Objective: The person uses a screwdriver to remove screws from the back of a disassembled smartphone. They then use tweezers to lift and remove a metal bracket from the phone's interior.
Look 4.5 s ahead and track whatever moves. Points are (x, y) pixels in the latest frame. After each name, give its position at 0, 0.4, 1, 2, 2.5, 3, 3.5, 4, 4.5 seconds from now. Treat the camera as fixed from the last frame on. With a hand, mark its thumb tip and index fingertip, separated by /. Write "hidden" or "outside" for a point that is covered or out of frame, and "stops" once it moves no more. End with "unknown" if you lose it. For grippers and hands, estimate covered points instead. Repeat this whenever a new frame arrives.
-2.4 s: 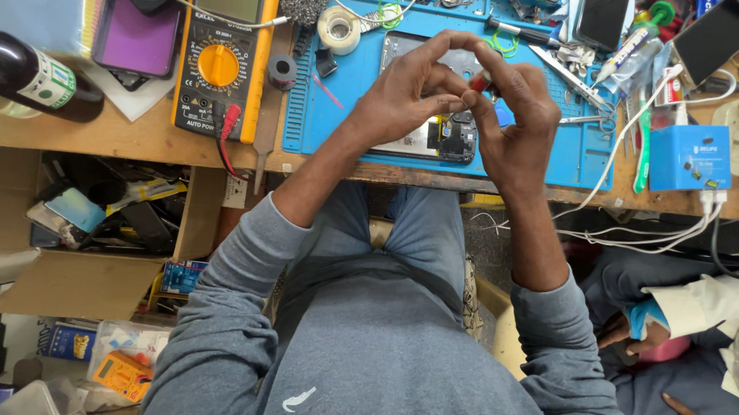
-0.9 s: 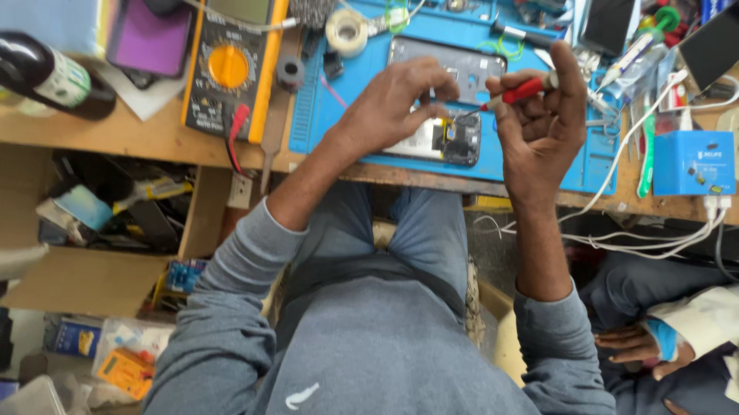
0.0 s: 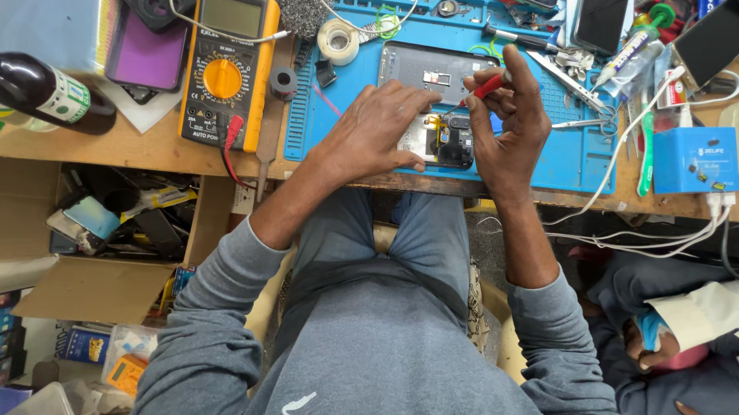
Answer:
red-handled screwdriver: (483, 90) (469, 86) (470, 73) (467, 73) (469, 75) (470, 80) (487, 77) (532, 91) (531, 95)
left hand: (424, 171)/(439, 96) (423, 168)/(441, 97) (468, 86)/(475, 30) (468, 92)/(472, 29) (469, 102)/(486, 25) (470, 110)/(481, 35) (439, 108)/(439, 101) (448, 104)/(444, 102) (439, 105)/(441, 101)
right hand: (469, 95)/(509, 55) (447, 90)/(477, 44) (449, 91)/(474, 29) (448, 78)/(468, 31) (458, 82)/(473, 36) (458, 92)/(474, 37) (478, 83)/(520, 37) (518, 95)/(586, 59) (519, 99)/(587, 74)

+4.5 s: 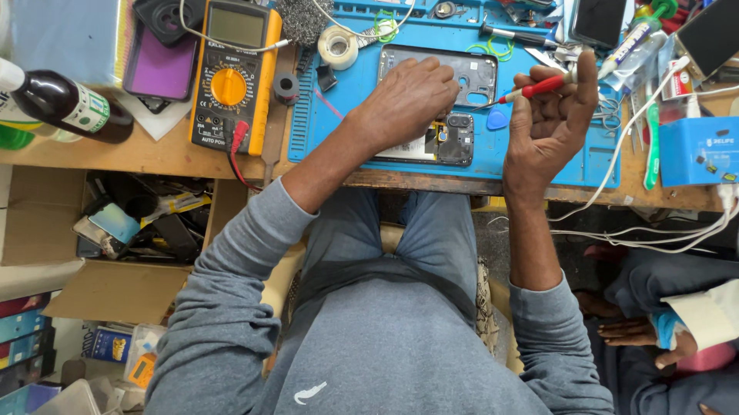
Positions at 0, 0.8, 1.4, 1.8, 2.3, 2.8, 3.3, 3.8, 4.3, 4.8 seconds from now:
red-handled screwdriver: (529, 91) (500, 95) (476, 85) (494, 74) (488, 77) (492, 77) (492, 88) (492, 79) (491, 79) (532, 70)
left hand: (439, 105)/(441, 101) (447, 115)/(445, 91) (444, 172)/(454, 105) (478, 91)/(493, 31) (490, 91)/(494, 37) (485, 96)/(495, 35) (490, 107)/(495, 43) (475, 112)/(493, 61) (451, 108)/(449, 108) (448, 90)/(446, 89)
right hand: (517, 96)/(584, 69) (490, 101)/(543, 68) (460, 90)/(479, 46) (471, 78)/(491, 36) (481, 84)/(486, 41) (476, 88)/(495, 38) (465, 101)/(487, 45) (484, 92)/(502, 43) (476, 91)/(511, 40) (511, 77)/(579, 34)

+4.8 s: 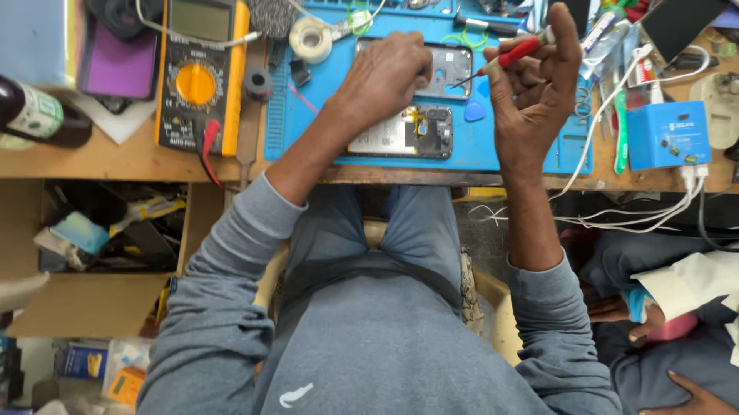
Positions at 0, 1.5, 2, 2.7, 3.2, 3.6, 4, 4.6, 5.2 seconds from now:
red-handled screwdriver: (506, 59) (483, 81) (483, 79) (480, 65) (480, 69) (475, 68) (472, 68) (477, 68) (480, 66)
left hand: (424, 82)/(422, 80) (432, 161)/(443, 97) (432, 162)/(444, 97) (465, 80)/(483, 24) (472, 86)/(482, 32) (470, 97)/(465, 77) (472, 93)/(480, 19) (467, 80)/outside (473, 96)/(486, 19)
right hand: (486, 67)/(551, 23) (467, 86)/(507, 48) (458, 85)/(500, 42) (457, 71)/(486, 33) (457, 87)/(493, 34) (474, 84)/(482, 45) (473, 77)/(486, 34) (472, 74)/(491, 24) (472, 78)/(491, 33)

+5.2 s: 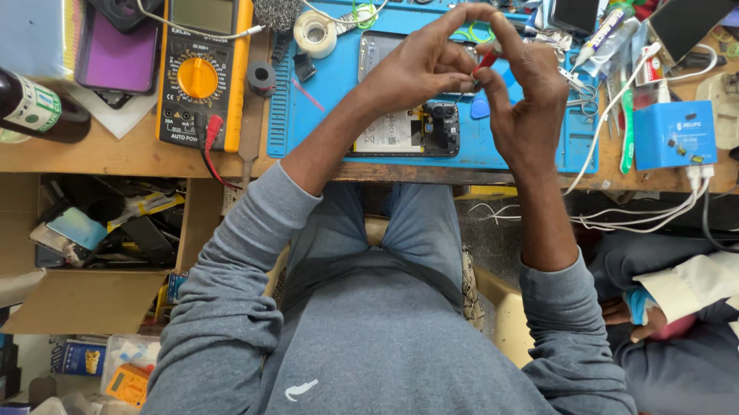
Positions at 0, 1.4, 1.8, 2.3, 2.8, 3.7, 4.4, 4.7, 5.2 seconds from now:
red-handled screwdriver: (486, 62) (508, 69) (550, 93) (551, 92) (550, 91) (571, 87) (543, 80) stops
left hand: (479, 92)/(494, 14) (455, 100)/(456, 97) (456, 96)/(456, 92) (454, 92)/(451, 92) (449, 96)/(451, 90) (402, 124)/(412, 84) (393, 163)/(397, 100) (392, 165)/(396, 104) (399, 164)/(398, 103)
right hand: (479, 74)/(499, 27) (496, 76)/(550, 35) (540, 97)/(611, 75) (539, 97)/(609, 76) (537, 97)/(610, 72) (555, 104)/(615, 65) (608, 76)/(613, 52) (554, 120)/(555, 109) (558, 86)/(555, 59)

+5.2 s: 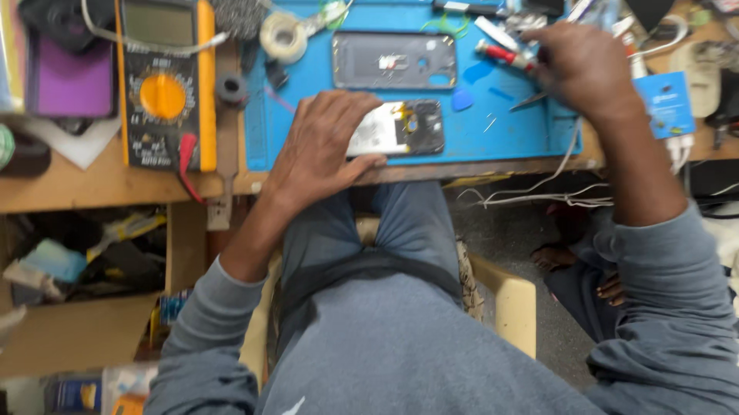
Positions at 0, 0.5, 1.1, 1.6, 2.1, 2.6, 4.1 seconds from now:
metal tweezers: (508, 40) (621, 50) (500, 172) (497, 176) (450, 207) (474, 189) (478, 214)
left hand: (383, 163)/(376, 101) (386, 163)/(378, 100) (395, 164)/(382, 99) (394, 167)/(381, 98) (394, 166)/(379, 96) (393, 165)/(379, 95) (407, 163)/(400, 87)
right hand: (533, 68)/(528, 41) (599, 51)/(619, 35) (473, 163)/(474, 155) (463, 164)/(462, 156) (433, 189)/(436, 180) (449, 173)/(449, 159) (456, 205)/(457, 186)

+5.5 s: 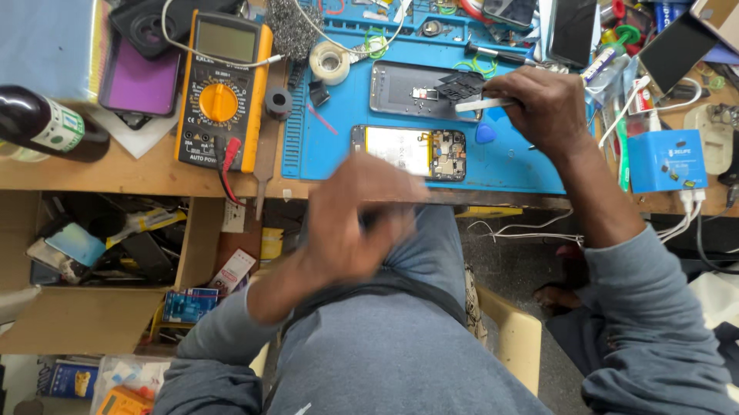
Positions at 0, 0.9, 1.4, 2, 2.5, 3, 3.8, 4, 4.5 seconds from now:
metal tweezers: (487, 104) (556, 135) (526, 127) (516, 128) (514, 115) (542, 121) (555, 155) (553, 155) (550, 159)
left hand: (416, 213)/(410, 187) (430, 188)/(431, 122) (428, 195)/(425, 123) (427, 195)/(425, 128) (426, 195)/(429, 129) (425, 192)/(426, 131) (415, 85)/(404, 80) (419, 61)/(411, 57) (380, 82)/(391, 78)
right hand: (497, 89)/(490, 91) (542, 121)/(522, 124) (481, 125)/(481, 121) (474, 131)/(476, 125) (484, 119)/(481, 116) (511, 115)/(511, 113) (515, 139)/(523, 134) (514, 140)/(522, 134) (508, 141)/(516, 137)

